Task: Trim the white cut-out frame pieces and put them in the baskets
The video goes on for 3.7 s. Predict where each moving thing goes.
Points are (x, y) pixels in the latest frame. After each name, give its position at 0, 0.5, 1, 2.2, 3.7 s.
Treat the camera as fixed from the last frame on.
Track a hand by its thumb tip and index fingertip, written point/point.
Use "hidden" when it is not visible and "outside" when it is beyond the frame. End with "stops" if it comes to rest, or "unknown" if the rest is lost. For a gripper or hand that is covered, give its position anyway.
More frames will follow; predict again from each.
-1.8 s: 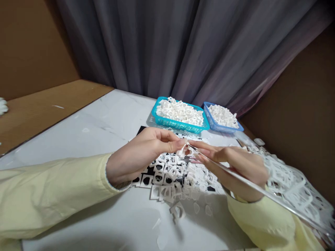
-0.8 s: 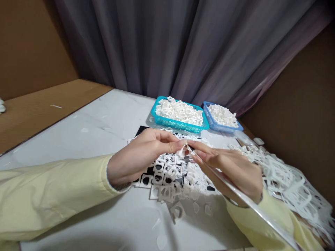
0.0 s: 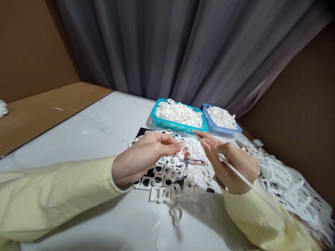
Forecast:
white-handled craft knife: (242, 177) (250, 184) (219, 195) (236, 152) (273, 225)
left hand: (189, 144)/(186, 155) (188, 143)/(184, 152) (185, 146)/(183, 152) (191, 149)/(185, 157) (203, 109)/(195, 109)
right hand: (204, 146)/(206, 157) (199, 156)/(211, 171) (192, 161)/(188, 160) (199, 161)/(216, 169) (251, 196)/(248, 189)

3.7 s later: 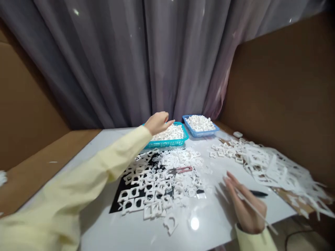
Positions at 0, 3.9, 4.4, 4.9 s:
white-handled craft knife: (250, 204) hidden (242, 195) (246, 198)

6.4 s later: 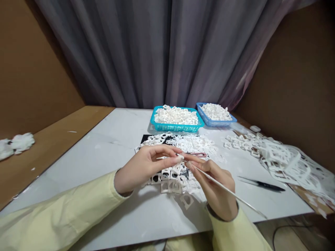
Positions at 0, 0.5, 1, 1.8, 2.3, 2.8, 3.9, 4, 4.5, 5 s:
white-handled craft knife: (224, 188) (226, 188) (225, 193) (219, 182) (201, 115) (207, 165) (226, 199) (225, 198) (227, 192) (213, 203)
white cut-out frame piece: hidden hidden hidden hidden hidden (192, 173) (184, 167) (184, 167) (182, 168) (184, 167)
left hand: (180, 160)/(178, 165) (181, 159)/(183, 168) (181, 166)/(179, 169) (181, 169)/(178, 170) (147, 120)/(120, 133) (155, 139)/(121, 141) (192, 161)/(187, 164) (192, 160)/(188, 164) (190, 165)/(184, 169) (190, 160)/(184, 168)
right hand: (191, 171)/(197, 180) (192, 171)/(200, 181) (192, 173)/(198, 184) (188, 170)/(193, 179) (194, 108)/(192, 110) (193, 166)/(194, 168) (196, 179)/(201, 187) (196, 177)/(199, 186) (196, 175)/(202, 185) (194, 179)/(198, 191)

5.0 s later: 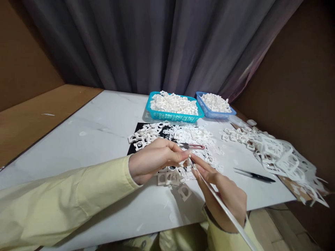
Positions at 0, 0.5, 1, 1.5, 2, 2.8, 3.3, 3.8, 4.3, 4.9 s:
white-handled craft knife: (219, 201) (213, 202) (208, 203) (203, 200) (235, 188) (230, 165) (231, 183) (246, 171) (252, 171) (248, 169)
white cut-out frame piece: (187, 161) (186, 161) (184, 161) (181, 157) (186, 148) (186, 150) (186, 148) (184, 109) hidden hidden
left hand: (195, 154)/(187, 162) (194, 152)/(188, 160) (194, 152)/(188, 159) (193, 152)/(186, 157) (193, 146)/(185, 150) (193, 150)/(185, 156) (192, 148)/(185, 152) (188, 106)/(183, 111) (217, 130)/(206, 133) (214, 160)/(213, 156)
right hand: (198, 174)/(201, 188) (197, 175)/(194, 180) (195, 175)/(186, 168) (191, 167)/(184, 166) (204, 163)/(210, 172) (200, 160)/(203, 167) (196, 162)/(199, 172) (227, 157)/(227, 161) (237, 155)/(232, 158) (226, 159)/(227, 169)

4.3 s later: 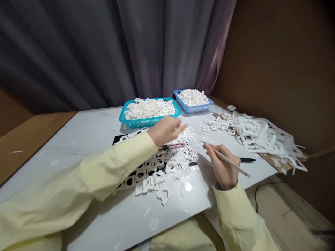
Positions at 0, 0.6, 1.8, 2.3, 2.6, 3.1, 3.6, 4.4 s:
white-handled craft knife: (225, 158) (220, 158) (206, 163) (223, 177) (217, 187) (216, 194) (197, 207) (213, 196)
white cut-out frame piece: hidden (191, 150) (174, 161) (169, 157) (167, 162) (167, 166) (166, 168) (170, 168)
left hand: (187, 127)/(178, 132) (190, 156)/(191, 153) (175, 161)/(167, 161) (174, 158)/(163, 162) (173, 161)/(166, 165) (173, 161)/(166, 167) (175, 163)/(170, 169) (174, 163)/(170, 169)
right hand: (209, 147)/(207, 150) (198, 153)/(202, 162) (184, 163)/(188, 169) (189, 170)/(195, 174) (185, 171)/(189, 180) (187, 176)/(186, 184) (185, 174)/(170, 159) (187, 179)/(183, 178)

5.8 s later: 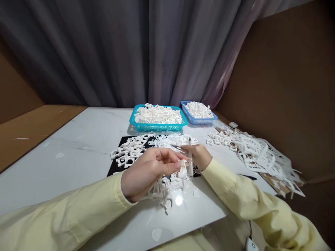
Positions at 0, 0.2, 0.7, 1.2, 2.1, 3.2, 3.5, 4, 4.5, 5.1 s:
white-handled craft knife: (190, 158) (213, 152) (234, 203) (230, 207) (227, 211) (234, 208) (210, 180) (248, 162) (238, 153) (224, 140)
red-handled thread snips: (183, 149) (196, 145) (198, 172) (195, 171) (193, 171) (204, 165) (199, 161) (192, 170) stops
white cut-out frame piece: (183, 167) (183, 166) (184, 163) (183, 162) (182, 162) (181, 157) (183, 159) (176, 159) (168, 157) (167, 155)
left hand: (185, 163)/(177, 169) (185, 163)/(176, 169) (186, 160)/(179, 166) (185, 161)/(179, 167) (184, 162)/(177, 168) (184, 158)/(178, 163) (182, 157)/(179, 162) (179, 155)/(178, 160) (172, 151)/(172, 156) (172, 149)/(169, 154)
right hand: (180, 154)/(182, 150) (197, 142)/(192, 149) (201, 180)/(196, 174) (196, 179)/(192, 174) (193, 179)/(190, 175) (203, 175)/(203, 171) (196, 165)/(198, 164) (213, 146)/(202, 149) unknown

